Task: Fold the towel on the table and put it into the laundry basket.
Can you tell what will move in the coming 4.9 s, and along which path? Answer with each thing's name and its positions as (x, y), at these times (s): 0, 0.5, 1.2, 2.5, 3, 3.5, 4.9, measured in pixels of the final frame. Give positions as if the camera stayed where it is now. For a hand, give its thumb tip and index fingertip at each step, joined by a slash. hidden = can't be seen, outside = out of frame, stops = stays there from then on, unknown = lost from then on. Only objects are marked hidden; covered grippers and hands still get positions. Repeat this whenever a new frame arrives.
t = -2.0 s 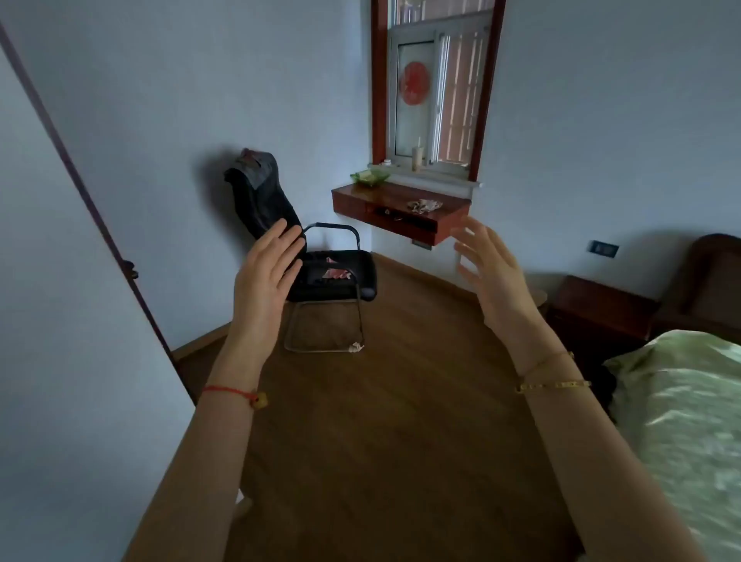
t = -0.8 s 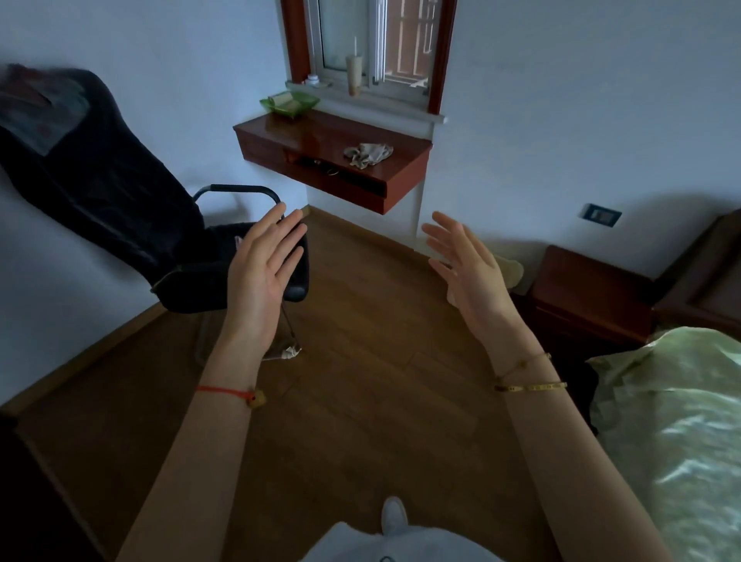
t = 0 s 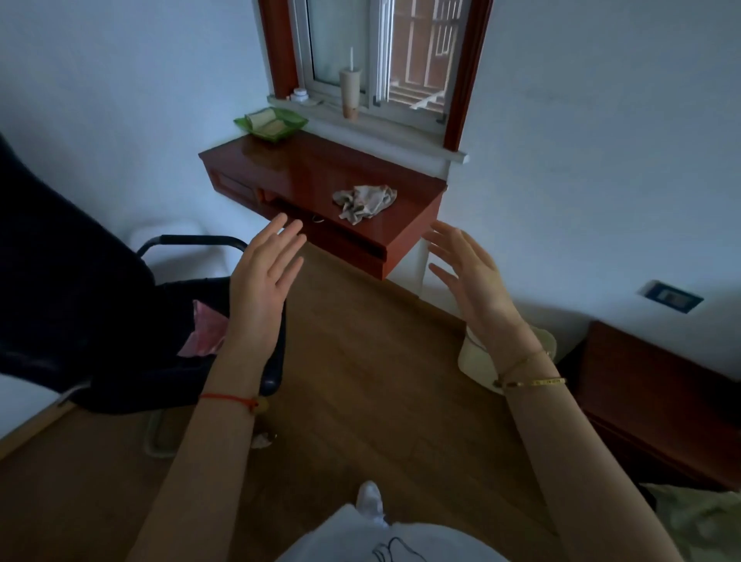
brown and white plaid towel: (365, 203) (365, 203) (365, 203) (370, 167) (368, 139) (370, 143) (361, 127)
left hand: (273, 234)/(286, 217) (307, 146)/(312, 139) (368, 127)/(371, 122) (366, 139)/(365, 141) (351, 117)/(347, 118) (367, 120)/(366, 110) (337, 93)/(338, 84)
right hand: (451, 227)/(429, 223) (421, 149)/(406, 148) (413, 139)/(404, 143) (389, 171)/(390, 168) (391, 126)/(387, 126) (377, 112)/(376, 110) (390, 107)/(393, 101)

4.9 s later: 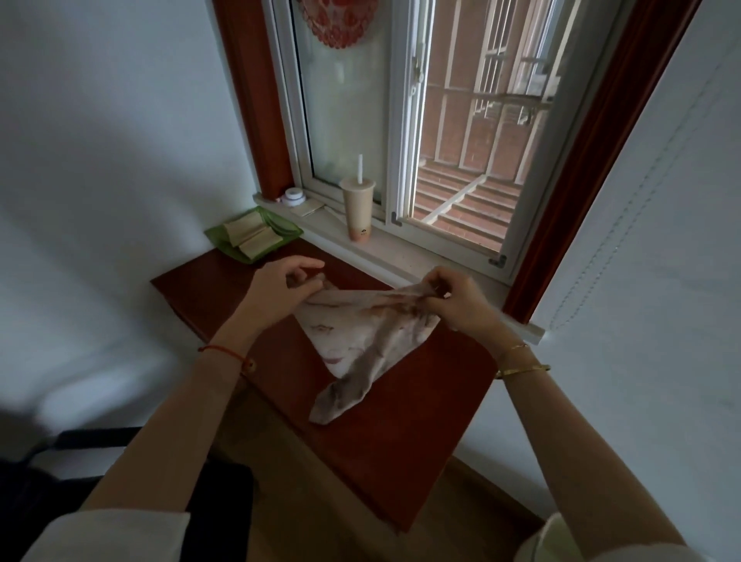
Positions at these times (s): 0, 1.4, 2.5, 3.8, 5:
brown and white plaid towel: (365, 336) (389, 350) (387, 391) (385, 378) (377, 378)
left hand: (319, 283)/(323, 263) (323, 252)/(324, 232) (319, 380)/(334, 379) (331, 383)/(334, 379) (337, 378)/(334, 371)
right hand: (421, 303)/(425, 293) (435, 248)/(430, 242) (424, 371)/(423, 375) (442, 380)/(440, 379) (345, 348)/(344, 346)

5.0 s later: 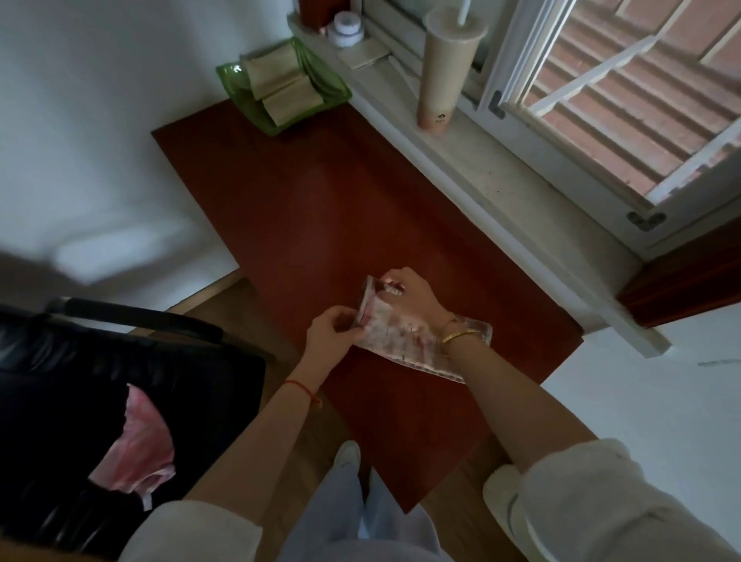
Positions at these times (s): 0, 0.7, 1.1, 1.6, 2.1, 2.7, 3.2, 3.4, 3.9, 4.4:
brown and white plaid towel: (411, 336) (425, 369) (418, 374) (410, 384) (408, 381) (458, 424) outside outside outside outside
left hand: (362, 330)/(359, 319) (397, 313)/(419, 283) (408, 321)/(416, 306) (377, 404)/(393, 397) (390, 352)/(386, 326) (438, 402)/(439, 388) outside outside outside outside
right hand: (378, 292)/(378, 286) (489, 327)/(483, 312) (459, 325)/(462, 315) (444, 417)/(431, 398) (435, 362)/(441, 346) (485, 430)/(490, 416) outside outside outside outside

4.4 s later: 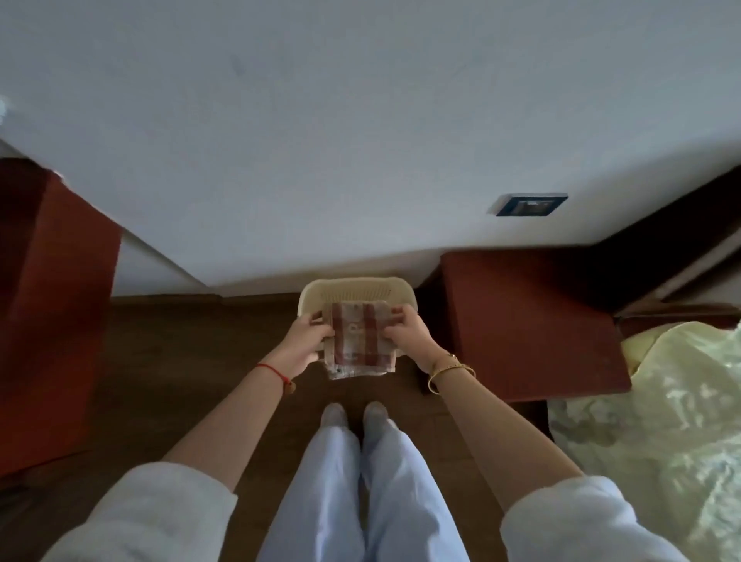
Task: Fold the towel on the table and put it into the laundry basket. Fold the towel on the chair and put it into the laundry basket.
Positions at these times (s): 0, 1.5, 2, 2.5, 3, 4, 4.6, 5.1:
brown and white plaid towel: (360, 338) (343, 331) stops
left hand: (335, 334)/(332, 315) (323, 298)/(328, 288) (132, 337)/(149, 306) outside unknown
right hand: (385, 332)/(386, 318) (359, 304)/(358, 308) (288, 248)/(279, 258) outside unknown

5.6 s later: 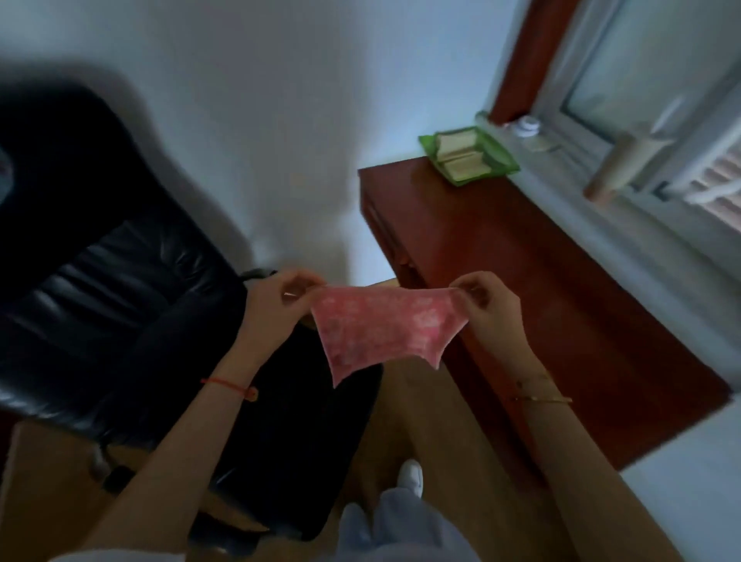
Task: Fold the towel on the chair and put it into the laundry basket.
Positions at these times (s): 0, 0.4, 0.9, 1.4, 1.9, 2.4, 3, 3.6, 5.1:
pink floral towel: (386, 326) (516, 358) (554, 354) (535, 378) (529, 379) (537, 389) (585, 324) (582, 356) (573, 389)
left hand: (323, 295)/(325, 289) (484, 297)/(490, 294) (552, 279)/(554, 278) (504, 355)/(506, 350) (501, 356)/(496, 350) (498, 360)/(493, 355) (588, 288)/(588, 280) (604, 294)/(612, 291) (576, 358)/(572, 353)
right hand: (458, 296)/(454, 291) (639, 355)/(636, 349) (661, 327)/(656, 324) (616, 407)/(611, 405) (588, 367)/(586, 371) (514, 322)/(513, 326) (650, 297)/(653, 292) (664, 327)/(669, 322) (624, 396)/(632, 390)

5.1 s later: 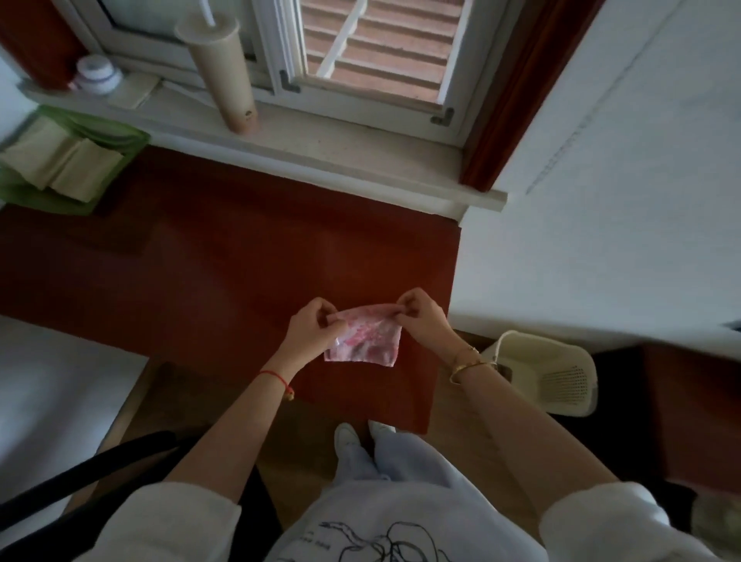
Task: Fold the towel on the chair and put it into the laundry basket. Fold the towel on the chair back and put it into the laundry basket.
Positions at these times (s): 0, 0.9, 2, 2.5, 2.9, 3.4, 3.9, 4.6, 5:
pink floral towel: (366, 335) (682, 384) (522, 385) (535, 388) (535, 388) (535, 388) hidden hidden hidden
left hand: (342, 324)/(338, 318) (664, 357)/(651, 350) (523, 374)/(519, 379) (528, 362)/(521, 359) (582, 356)/(582, 352) (649, 445)/(639, 419) outside unknown
right hand: (396, 317)/(398, 305) (716, 373)/(714, 375) (531, 376)/(532, 379) (551, 375)/(546, 378) (610, 359)/(599, 357) (693, 398)/(660, 390) outside outside unknown

